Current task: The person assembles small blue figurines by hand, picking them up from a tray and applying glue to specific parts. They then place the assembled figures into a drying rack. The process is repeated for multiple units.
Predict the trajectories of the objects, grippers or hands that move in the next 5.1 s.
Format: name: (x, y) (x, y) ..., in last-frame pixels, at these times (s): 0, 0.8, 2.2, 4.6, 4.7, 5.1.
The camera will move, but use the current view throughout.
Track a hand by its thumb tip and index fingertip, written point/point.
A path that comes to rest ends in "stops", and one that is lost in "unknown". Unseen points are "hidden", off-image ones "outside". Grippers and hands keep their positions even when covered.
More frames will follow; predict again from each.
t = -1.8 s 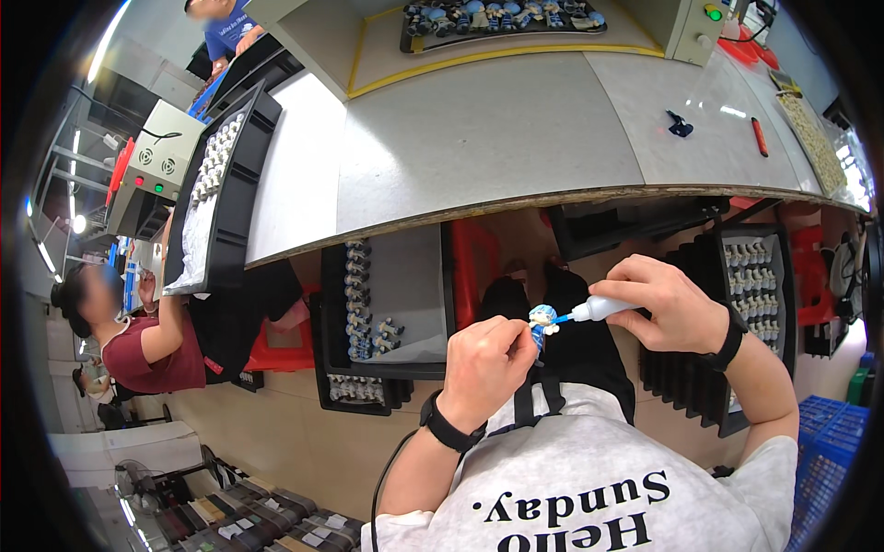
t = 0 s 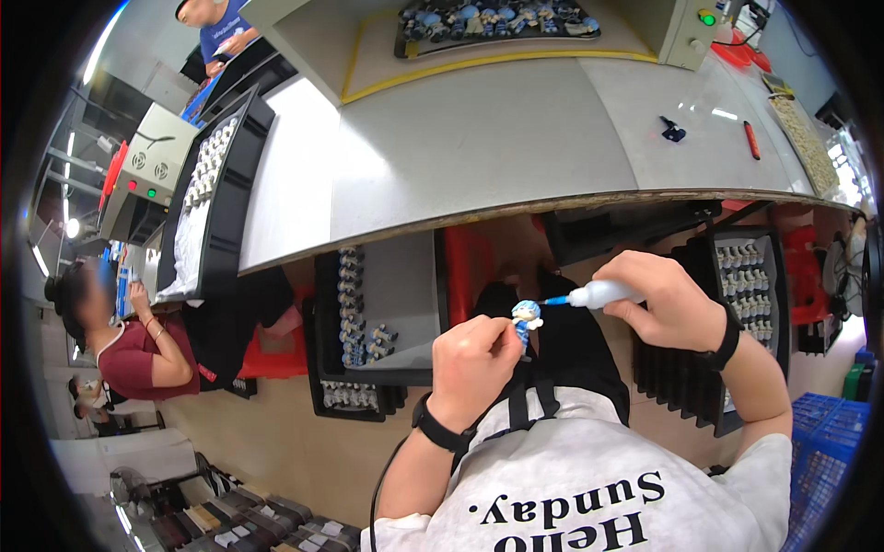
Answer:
small blue-haired figurine: (525, 322) (541, 311) (544, 316) (553, 321) stops
white glue bottle with blue nozzle: (595, 294) (733, 131) stops
left hand: (508, 329)/(509, 329) (521, 321)/(526, 313) (540, 335)/(537, 324) (549, 349)/(550, 335) stops
right hand: (616, 310)/(604, 284) (728, 135)/(742, 127) (559, 336)/(565, 312) unknown

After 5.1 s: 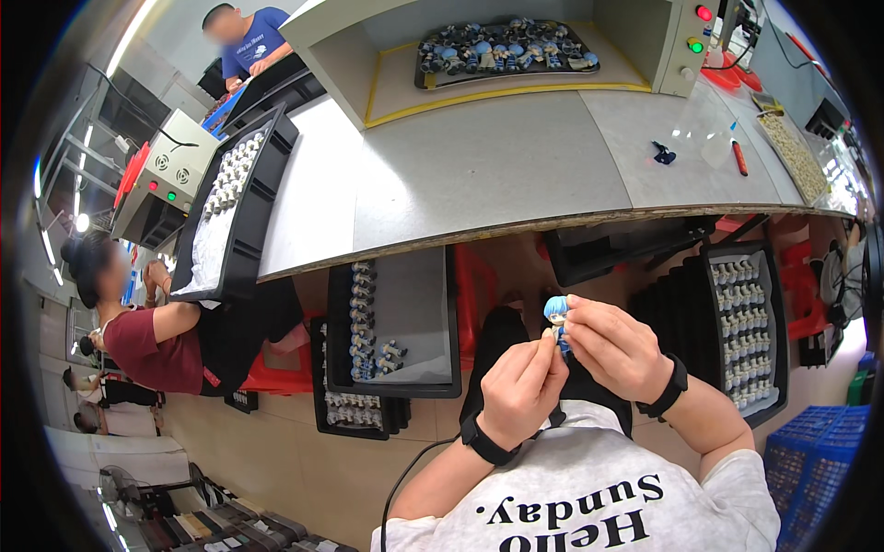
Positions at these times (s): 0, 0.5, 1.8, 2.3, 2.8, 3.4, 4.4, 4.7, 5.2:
small blue-haired figurine: (558, 322) (557, 326) (563, 344) (565, 350) (564, 353) (569, 351) (549, 331) (547, 331) (543, 328)
left hand: (554, 348)/(555, 334) (557, 351)/(556, 324) (551, 343)/(555, 339) (559, 350)/(570, 327) (559, 356)/(568, 331) (564, 354)/(572, 328) (545, 341)/(544, 307) (544, 338)/(543, 307) (538, 337)/(537, 304)
right hand: (573, 339)/(576, 323) (577, 340)/(572, 318) (581, 357)/(581, 342) (582, 367)/(581, 353) (579, 367)/(579, 356) (584, 361)/(583, 353) (562, 345)/(572, 337) (560, 345)/(570, 334) (556, 345)/(560, 329)

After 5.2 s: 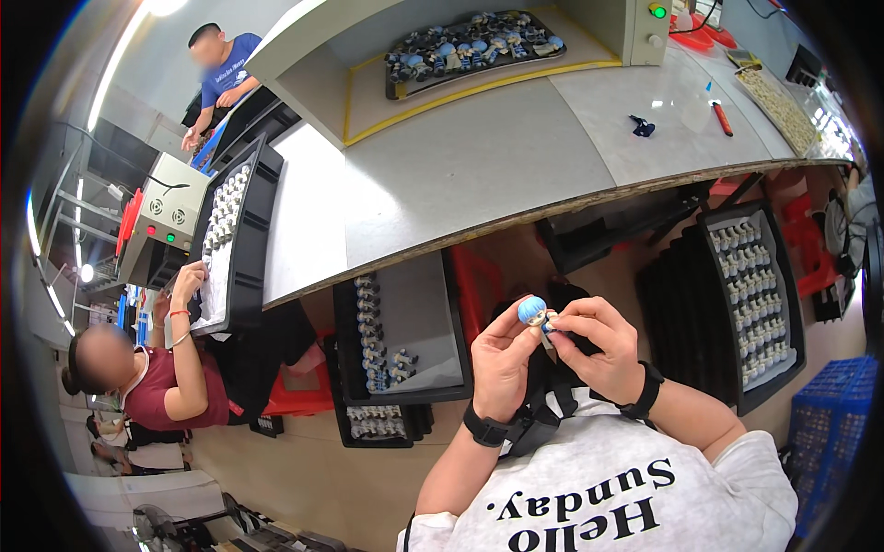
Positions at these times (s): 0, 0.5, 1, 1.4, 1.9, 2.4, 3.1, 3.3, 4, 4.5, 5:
small blue-haired figurine: (539, 320) (536, 320) (535, 320) (535, 318) (536, 320) (533, 322) (512, 338) (508, 336) (497, 332) (489, 329) (418, 331)
left hand: (536, 330)/(532, 297) (533, 327)/(531, 299) (531, 328)/(528, 298) (530, 327)/(528, 297) (532, 329)/(528, 296) (530, 330)/(530, 299) (511, 338)/(522, 316) (509, 337)/(520, 317) (497, 334)/(507, 308) (489, 325)/(502, 311) (409, 320)/(401, 327)
right hand: (553, 336)/(555, 320) (553, 335)/(553, 322) (553, 336)/(557, 318) (553, 334)/(559, 322) (553, 336)/(558, 326) (548, 336)/(552, 327) (530, 343)/(529, 336) (526, 341)/(526, 334) (522, 340)/(521, 333) (511, 337)/(510, 330) (543, 327)/(544, 322)

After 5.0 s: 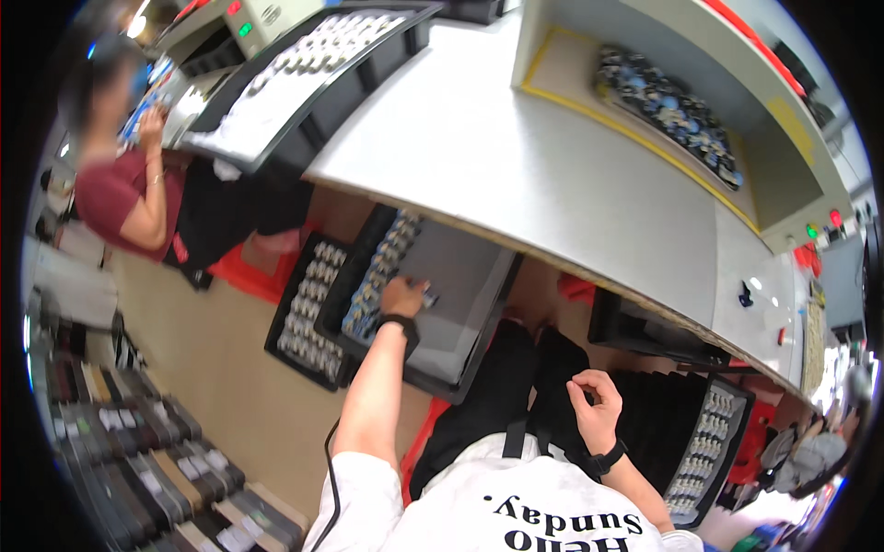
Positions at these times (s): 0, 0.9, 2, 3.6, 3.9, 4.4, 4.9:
small blue-haired figurine: hidden hidden hidden (715, 118) (685, 164) (613, 350) (628, 378)
left hand: (425, 281)/(409, 281) (453, 284)/(451, 293) (568, 289)/(571, 280) (574, 285)/(577, 277) (580, 271)/(586, 252) (599, 338)/(610, 313) (614, 387)/(618, 376)
right hand: (570, 385)/(574, 382) (711, 140)/(708, 135) (690, 115)/(691, 115) (714, 117)/(714, 104) (697, 161)/(695, 144) (613, 383)/(635, 330) (619, 403)/(639, 376)

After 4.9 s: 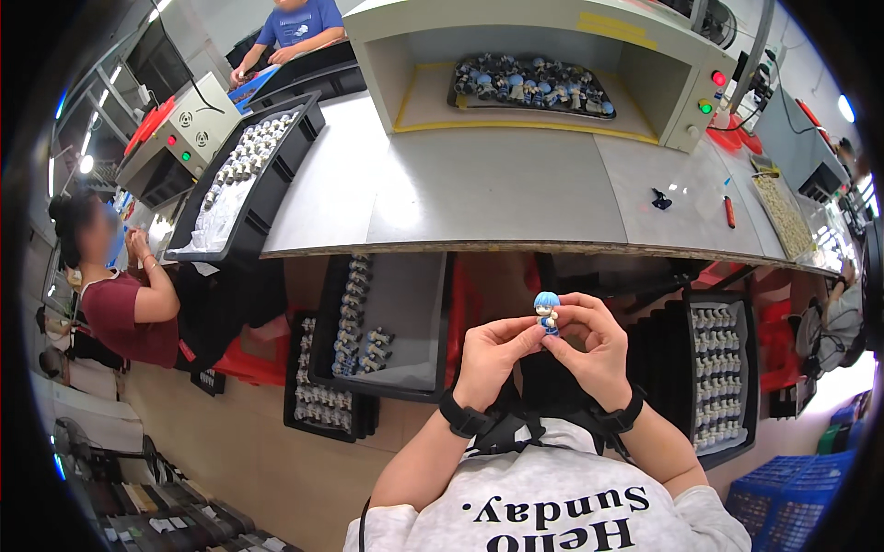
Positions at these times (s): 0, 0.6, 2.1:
white glue bottle with blue nozzle: (710, 200) (710, 200) (698, 216)
right hand: (548, 339)/(553, 308) (544, 343)/(552, 310) (690, 234)/(688, 216)

